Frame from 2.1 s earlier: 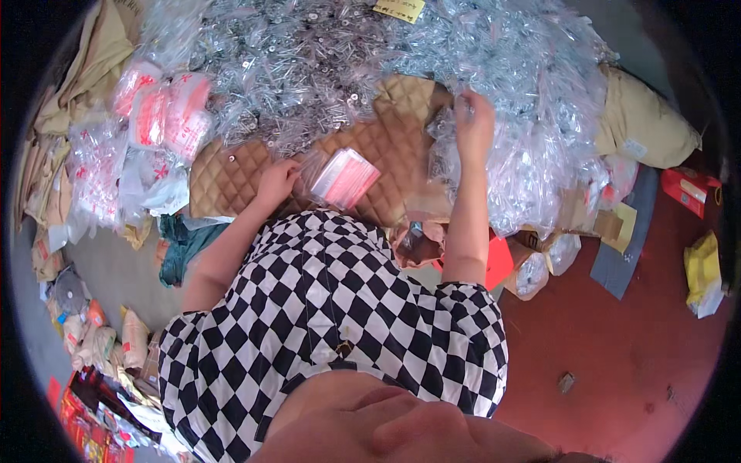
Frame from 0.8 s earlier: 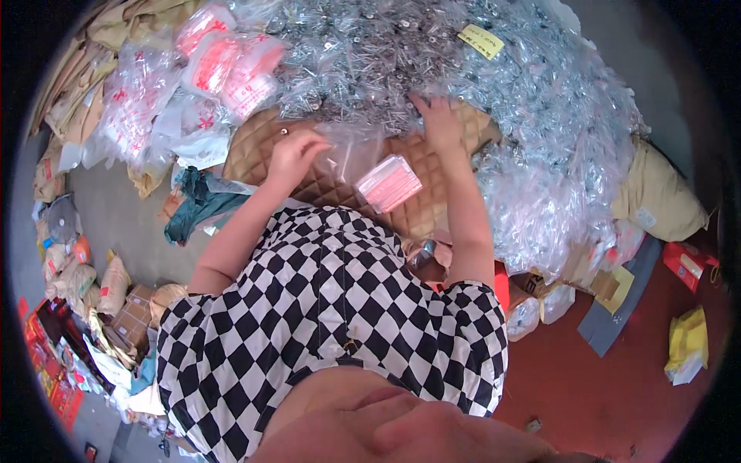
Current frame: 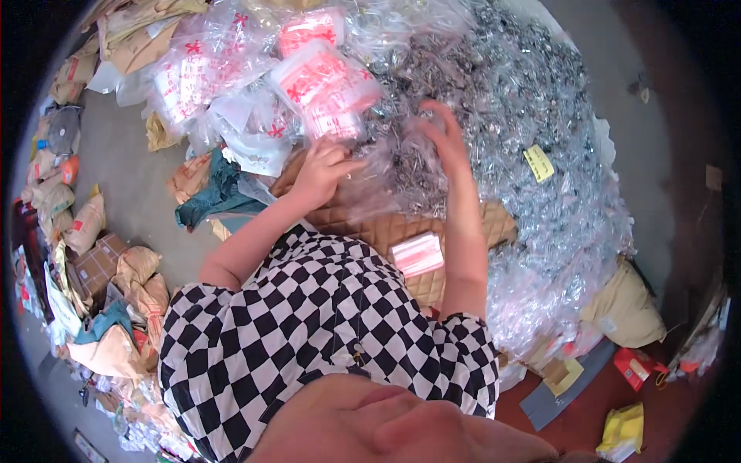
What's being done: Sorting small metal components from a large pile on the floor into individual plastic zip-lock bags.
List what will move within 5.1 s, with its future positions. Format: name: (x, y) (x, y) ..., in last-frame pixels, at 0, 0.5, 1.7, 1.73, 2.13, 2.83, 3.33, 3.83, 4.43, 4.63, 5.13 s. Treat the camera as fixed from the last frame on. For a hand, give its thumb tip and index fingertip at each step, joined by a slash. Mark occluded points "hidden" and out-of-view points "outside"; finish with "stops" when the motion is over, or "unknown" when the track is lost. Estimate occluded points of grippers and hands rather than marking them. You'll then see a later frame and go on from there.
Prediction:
stack of red-striped zip-lock bags: (418, 255) (418, 255) (418, 255) (418, 255) (418, 255) (418, 247) (387, 228) (389, 229) (391, 235) (393, 237) (407, 247)
clear zip-lock bag: (370, 185) (355, 187) (425, 229) (425, 230) (444, 251) hidden hidden hidden hidden hidden hidden
small packets of screws: (424, 125) (395, 55) (431, 236) (429, 235) (443, 253) hidden hidden hidden hidden hidden hidden
small packets of screws: hidden hidden hidden hidden hidden hidden hidden (467, 220) (528, 229) (522, 238) (473, 145)
left hand: (346, 174)/(357, 162) (335, 181)/(342, 167) (409, 241)/(421, 242) (410, 243)/(421, 245) (421, 257)/(429, 259) (401, 239)/(407, 214) (369, 225)/(368, 210) (350, 235)/(371, 221) (345, 229)/(360, 221) (344, 231)/(345, 226) (363, 248)/(365, 238)
right hand: (420, 124)/(430, 103) (392, 43)/(401, 44) (434, 244)/(441, 217) (433, 247)/(439, 220) (447, 270)/(458, 257) (483, 299)/(487, 299) (435, 214)/(439, 195) (479, 219)/(481, 205) (526, 223)/(539, 232) (536, 233)/(535, 231) (472, 144)/(482, 130)

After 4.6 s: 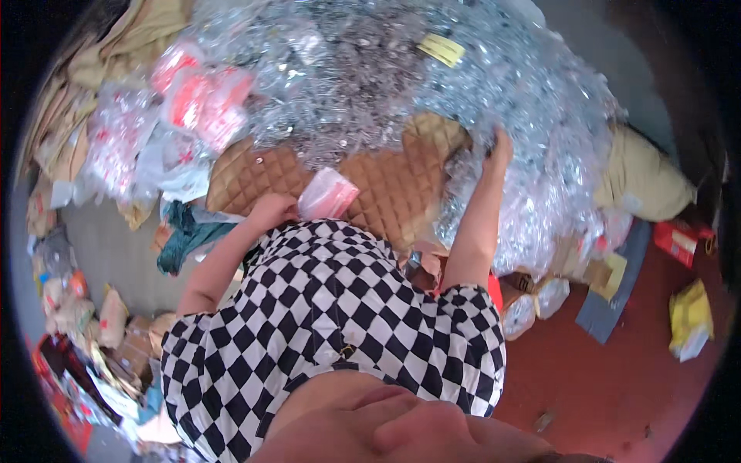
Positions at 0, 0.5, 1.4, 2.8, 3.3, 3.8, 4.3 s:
clear zip-lock bag: hidden hidden (323, 137) (343, 171) (377, 173) (474, 171) hidden
small packets of screws: (487, 139) (362, 65) (393, 161) (346, 172) (376, 174) hidden hidden
left hand: (293, 215)/(293, 209) (313, 221)/(312, 210) (314, 153)/(314, 149) (339, 195)/(349, 191) (367, 191)/(376, 188) (287, 203)/(301, 189) (289, 196)/(293, 187)
right hand: (498, 126)/(498, 125) (359, 65)/(365, 48) (401, 166)/(403, 152) (359, 178)/(355, 157) (382, 207)/(380, 192) (468, 178)/(472, 173) (460, 99)/(463, 97)

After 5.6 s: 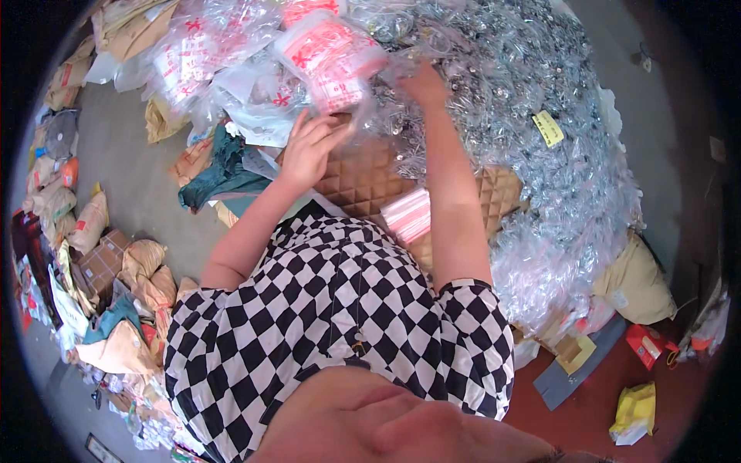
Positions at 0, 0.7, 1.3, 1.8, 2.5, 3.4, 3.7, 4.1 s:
clear zip-lock bag: (362, 122) (394, 176) (424, 182) hidden hidden hidden hidden hidden
clear zip-lock bag: hidden hidden hidden hidden (364, 185) (344, 139) (350, 110) (358, 140)
small packets of screws: (402, 72) (404, 172) (418, 187) hidden hidden hidden hidden hidden
small packets of screws: hidden hidden hidden hidden (490, 175) (444, 91) (413, 59) (441, 139)
left hand: (335, 143)/(346, 130) (380, 194)/(390, 197) (413, 186)/(428, 185) (333, 200)/(348, 194) (351, 184)/(353, 179) (335, 144)/(332, 137) (325, 146)/(338, 125) (347, 141)/(361, 129)
right hand: (396, 83)/(420, 61) (404, 184)/(398, 166) (430, 213)/(428, 199) (505, 209)/(512, 207) (492, 165)/(495, 155) (436, 89)/(448, 71) (410, 70)/(413, 46) (445, 123)/(440, 111)

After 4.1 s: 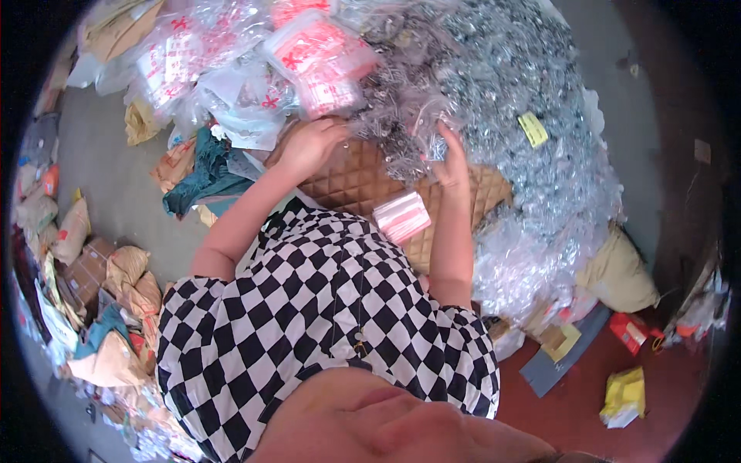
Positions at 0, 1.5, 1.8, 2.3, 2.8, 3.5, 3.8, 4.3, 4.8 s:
clear zip-lock bag: hidden hidden hidden (350, 182) (342, 154) (328, 146) (339, 148) (340, 143) (388, 176)
small packets of screws: hidden hidden (486, 169) (495, 166) (374, 162) (390, 174) (422, 141) (400, 70) (414, 165)
left hand: (340, 140)/(355, 128) (325, 196)/(344, 186) (322, 198)/(322, 192) (333, 171)/(345, 169) (337, 171)/(332, 166) (321, 155)/(333, 147) (325, 171)/(335, 132) (327, 155)/(335, 146) (368, 196)/(375, 197)
right hand: (437, 124)/(432, 112) (485, 223)/(498, 222) (485, 167)/(495, 168) (501, 172)/(502, 167) (377, 172)/(378, 155) (385, 188)/(402, 166) (419, 144)/(426, 123) (400, 73)/(404, 66) (406, 182)/(408, 155)

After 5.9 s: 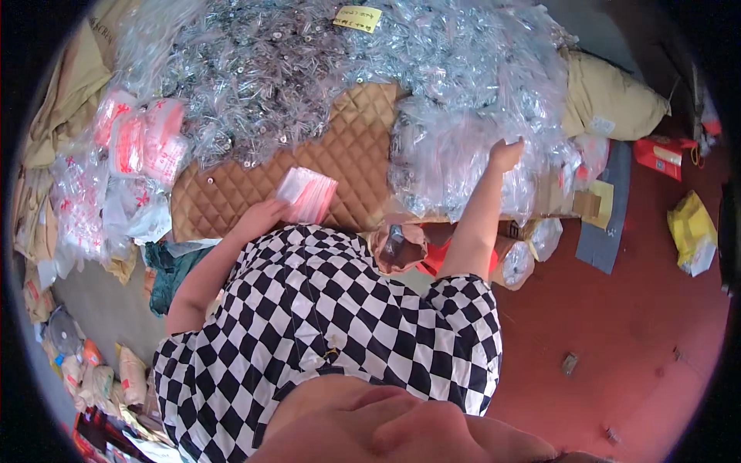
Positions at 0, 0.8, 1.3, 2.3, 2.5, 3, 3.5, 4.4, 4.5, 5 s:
clear zip-lock bag: hidden (283, 189) (261, 212) (286, 214) (284, 222) (269, 202) (262, 196) (285, 151) (285, 150) (341, 116)
small packets of screws: hidden (311, 101) (350, 68) hidden hidden (361, 78) (277, 119) (284, 144) (285, 150) (340, 126)
left hand: (277, 221)/(289, 207) (274, 190)/(271, 189) (264, 194)/(254, 193) (278, 236)/(272, 212) (270, 230)/(274, 215) (259, 208)/(260, 196) (253, 202)/(255, 190) (287, 173)/(295, 168) (283, 170)/(293, 166) (283, 137)/(286, 109)
right hand: (503, 132)/(516, 128) (315, 94)/(310, 82) (353, 66)/(355, 58) (272, 26)/(279, 5) (265, 23)/(275, 15) (334, 69)/(336, 63) (276, 128)/(280, 101) (282, 123)/(285, 108) (301, 135)/(300, 123) (366, 120)/(363, 112)

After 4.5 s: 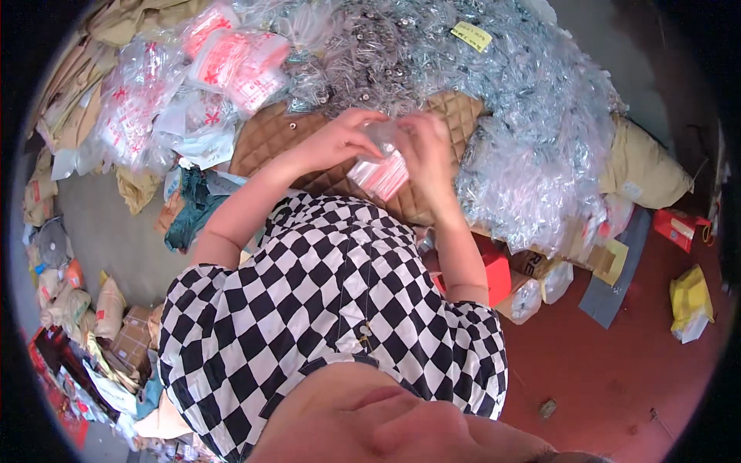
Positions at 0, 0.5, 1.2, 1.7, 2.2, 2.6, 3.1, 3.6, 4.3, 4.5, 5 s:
clear zip-lock bag: (381, 139) (438, 130) hidden hidden hidden hidden hidden hidden hidden hidden hidden
clear zip-lock bag: hidden hidden hidden (351, 174) (327, 190) (316, 131) (323, 156) (369, 137) (417, 139) (510, 151) hidden
small packets of screws: (381, 139) (434, 138) hidden hidden hidden hidden hidden hidden hidden hidden hidden
small packets of screws: hidden hidden hidden (407, 118) (430, 127) (328, 58) (359, 69) (372, 129) (414, 147) hidden hidden
left hand: (369, 156)/(379, 156) (377, 128)/(391, 105) (326, 189)/(337, 184) (339, 171)/(340, 168) (329, 172)/(323, 167) (303, 151)/(302, 140) (306, 149)/(313, 134) (365, 159)/(374, 157) (377, 140)/(389, 123) (346, 186)/(366, 166) (333, 187)/(336, 183)
right hand: (402, 132)/(406, 121) (455, 140)/(456, 133) (529, 147)/(534, 141) (417, 124)/(421, 106) (428, 119)/(425, 108) (321, 76)/(340, 47) (346, 77)/(349, 70) (390, 146)/(383, 117) (445, 145)/(445, 136) (530, 162)/(531, 157) (542, 119)/(550, 108)

